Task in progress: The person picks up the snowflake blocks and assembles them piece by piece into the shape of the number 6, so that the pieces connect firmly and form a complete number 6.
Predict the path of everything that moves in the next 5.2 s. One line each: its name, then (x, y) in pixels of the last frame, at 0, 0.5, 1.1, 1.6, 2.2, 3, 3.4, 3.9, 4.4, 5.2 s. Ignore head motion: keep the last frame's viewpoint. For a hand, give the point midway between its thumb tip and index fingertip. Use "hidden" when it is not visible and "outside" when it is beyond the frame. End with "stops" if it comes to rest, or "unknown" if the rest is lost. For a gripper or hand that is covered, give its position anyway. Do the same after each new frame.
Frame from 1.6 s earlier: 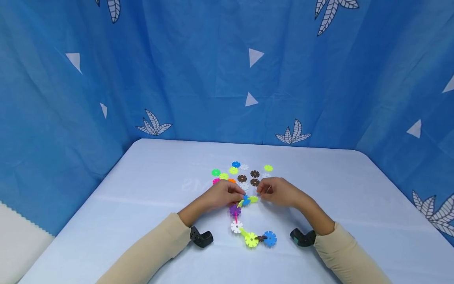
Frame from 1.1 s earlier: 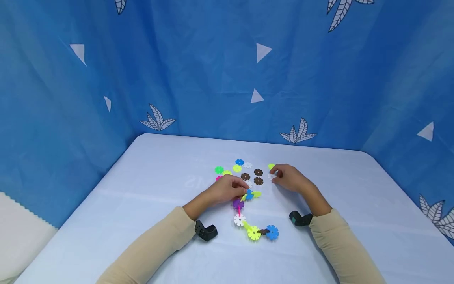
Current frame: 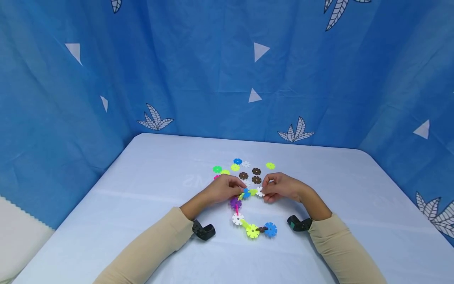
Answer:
multicolored snowflake block chain: (237, 211) (237, 212) (235, 212) (235, 211) (236, 210) (241, 218) (240, 219) stops
neon yellow snowflake block: (254, 192) (252, 192) (252, 192) (251, 191) (250, 189) (247, 192) (243, 193) (240, 194) stops
white snowflake block: (260, 192) (257, 192) (259, 192) (259, 191) (257, 189) (253, 190) (249, 189) stops
brown snowflake block: (256, 180) (256, 180) (256, 180) (264, 184) (265, 190) (260, 191) (255, 190) stops
right hand: (263, 193) (260, 193) (259, 182) (264, 187) (270, 192) (262, 191) (257, 192) (254, 193) (256, 187) (256, 190)

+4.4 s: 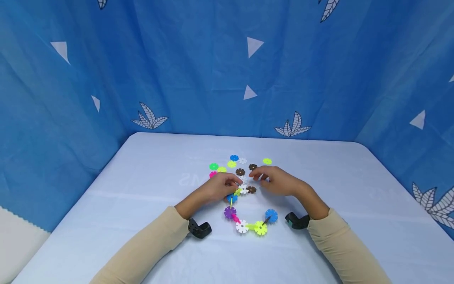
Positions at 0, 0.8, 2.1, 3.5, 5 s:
white snowflake block: (244, 179) (252, 183) (257, 187) stops

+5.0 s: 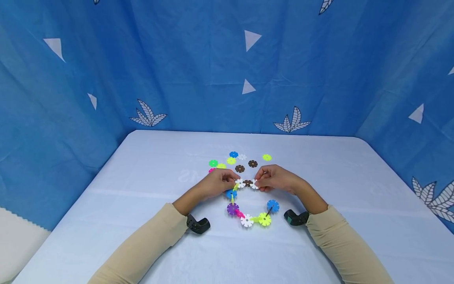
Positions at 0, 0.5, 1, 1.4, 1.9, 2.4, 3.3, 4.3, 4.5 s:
multicolored snowflake block chain: (240, 215) (242, 221) (241, 222) (242, 222) (242, 222) (242, 222) (246, 227) stops
neon yellow snowflake block: (236, 188) (232, 194) (231, 195) (230, 196) (230, 196) (230, 196) (229, 201) stops
white snowflake block: (240, 184) (237, 189) hidden hidden hidden hidden (231, 194) stops
brown snowflake block: (248, 182) (244, 186) hidden hidden hidden hidden (236, 189) stops
white snowflake block: (254, 184) (250, 186) (247, 184) (247, 185) (247, 185) (245, 184) stops
neon yellow snowflake block: (267, 157) (267, 157) (266, 157) (266, 157) (266, 175) (255, 184) (249, 186) stops
right hand: (256, 184) (251, 185) (260, 165) (267, 158) (269, 174) (258, 187) (254, 190) (255, 190) (258, 172)

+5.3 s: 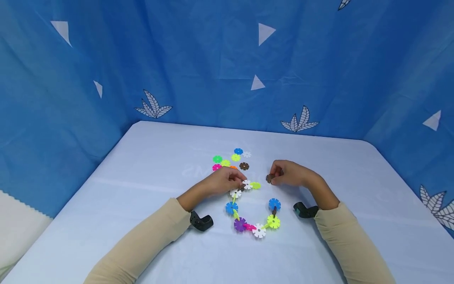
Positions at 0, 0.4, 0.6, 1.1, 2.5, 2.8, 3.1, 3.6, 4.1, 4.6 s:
brown snowflake block: (270, 178) (265, 183) (264, 184) (263, 184) (263, 189) stops
brown snowflake block: (244, 166) (244, 166) (244, 166) (244, 166) (244, 166) (244, 166) (248, 168) (272, 180) stops
right hand: (273, 181) (268, 182) (267, 184) (266, 184) (260, 167) (246, 164) (249, 171) (272, 182) stops

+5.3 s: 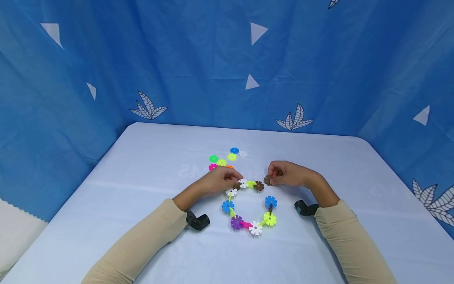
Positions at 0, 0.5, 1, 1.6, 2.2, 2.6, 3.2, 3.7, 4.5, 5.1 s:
multicolored snowflake block chain: (246, 225) (246, 224) (246, 224) (253, 232) (255, 234) (255, 233) (259, 225) (261, 224) (267, 223) (265, 220)
neon yellow snowflake block: (230, 199) (230, 199) (230, 198) (229, 211) (225, 217) (225, 217) (227, 217) (228, 217) (234, 227) (236, 233)
white snowflake block: (231, 192) (231, 192) (231, 191) (226, 202) (221, 209) (221, 209) (222, 210) (223, 210) (227, 222) (227, 230)
brown snowflake block: (237, 186) (237, 186) (236, 185) (229, 195) (223, 201) (224, 201) (224, 202) (224, 203) (227, 213) (224, 222)
white snowflake block: (243, 183) (243, 183) (242, 182) (233, 190) (226, 194) (226, 194) (226, 195) (226, 195) (225, 204) (220, 213)
neon yellow snowflake block: (250, 184) (251, 184) (250, 182) (239, 185) (233, 189) (233, 189) (233, 189) (233, 189) (230, 196) (223, 203)
brown snowflake block: (258, 186) (259, 186) (258, 184) (246, 184) (240, 187) (240, 187) (239, 189) (238, 188) (231, 193) (226, 197)
brown snowflake block: (268, 180) (268, 181) (268, 187) (253, 185) (246, 188) (247, 189) (247, 189) (245, 188) (241, 191) (234, 196)
left hand: (238, 182) (239, 182) (239, 182) (240, 181) (237, 185) (237, 186) (239, 184) (237, 185) (235, 191) (239, 190)
right hand: (270, 181) (270, 182) (272, 191) (256, 190) (248, 194) (253, 193) (257, 189) (254, 188) (248, 188) (242, 186)

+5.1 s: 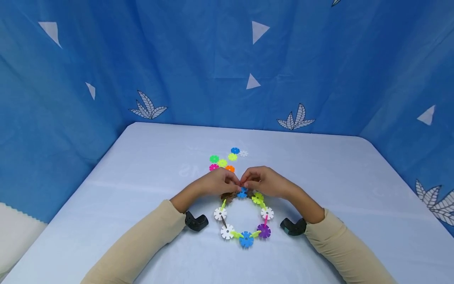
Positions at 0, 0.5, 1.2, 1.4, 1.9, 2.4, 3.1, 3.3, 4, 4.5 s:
multicolored snowflake block chain: (266, 222) (265, 220) (266, 222) (266, 222) (265, 220) (260, 212) (259, 207) stops
neon yellow snowflake block: (236, 234) (240, 242) (241, 243) (241, 242) (241, 242) (237, 233) (242, 233) (253, 233) (260, 235) (261, 236)
white snowflake block: (228, 232) (230, 241) (231, 243) (231, 242) (231, 240) (228, 233) (232, 235) (244, 238) (252, 242) (254, 245)
brown snowflake block: (224, 223) (225, 231) (225, 233) (226, 233) (225, 231) (222, 225) (224, 228) (235, 232) (242, 239) (244, 243)
white snowflake block: (221, 214) (218, 224) (220, 225) (220, 225) (219, 223) (216, 218) (217, 222) (226, 228) (232, 239) (234, 241)
neon yellow snowflake block: (223, 204) (220, 213) (221, 214) (221, 214) (221, 212) (217, 208) (217, 211) (223, 218) (227, 229) (228, 231)
brown snowflake block: (227, 198) (222, 205) (222, 206) (223, 206) (222, 205) (218, 200) (216, 203) (221, 210) (221, 221) (222, 224)
brown snowflake block: (234, 197) (228, 201) (229, 202) (229, 202) (229, 200) (223, 194) hidden hidden hidden hidden
green snowflake block: hidden hidden hidden (229, 178) (240, 182) (252, 182) (253, 189) (252, 187) (245, 190) (243, 190)
left hand: (240, 191) (232, 196) (233, 198) (233, 197) (233, 195) (230, 186) (231, 193) stops
right hand: (243, 187) (231, 180) (219, 186) (228, 185) (241, 185) (254, 184) (255, 192) (254, 190) (247, 192) (244, 194)

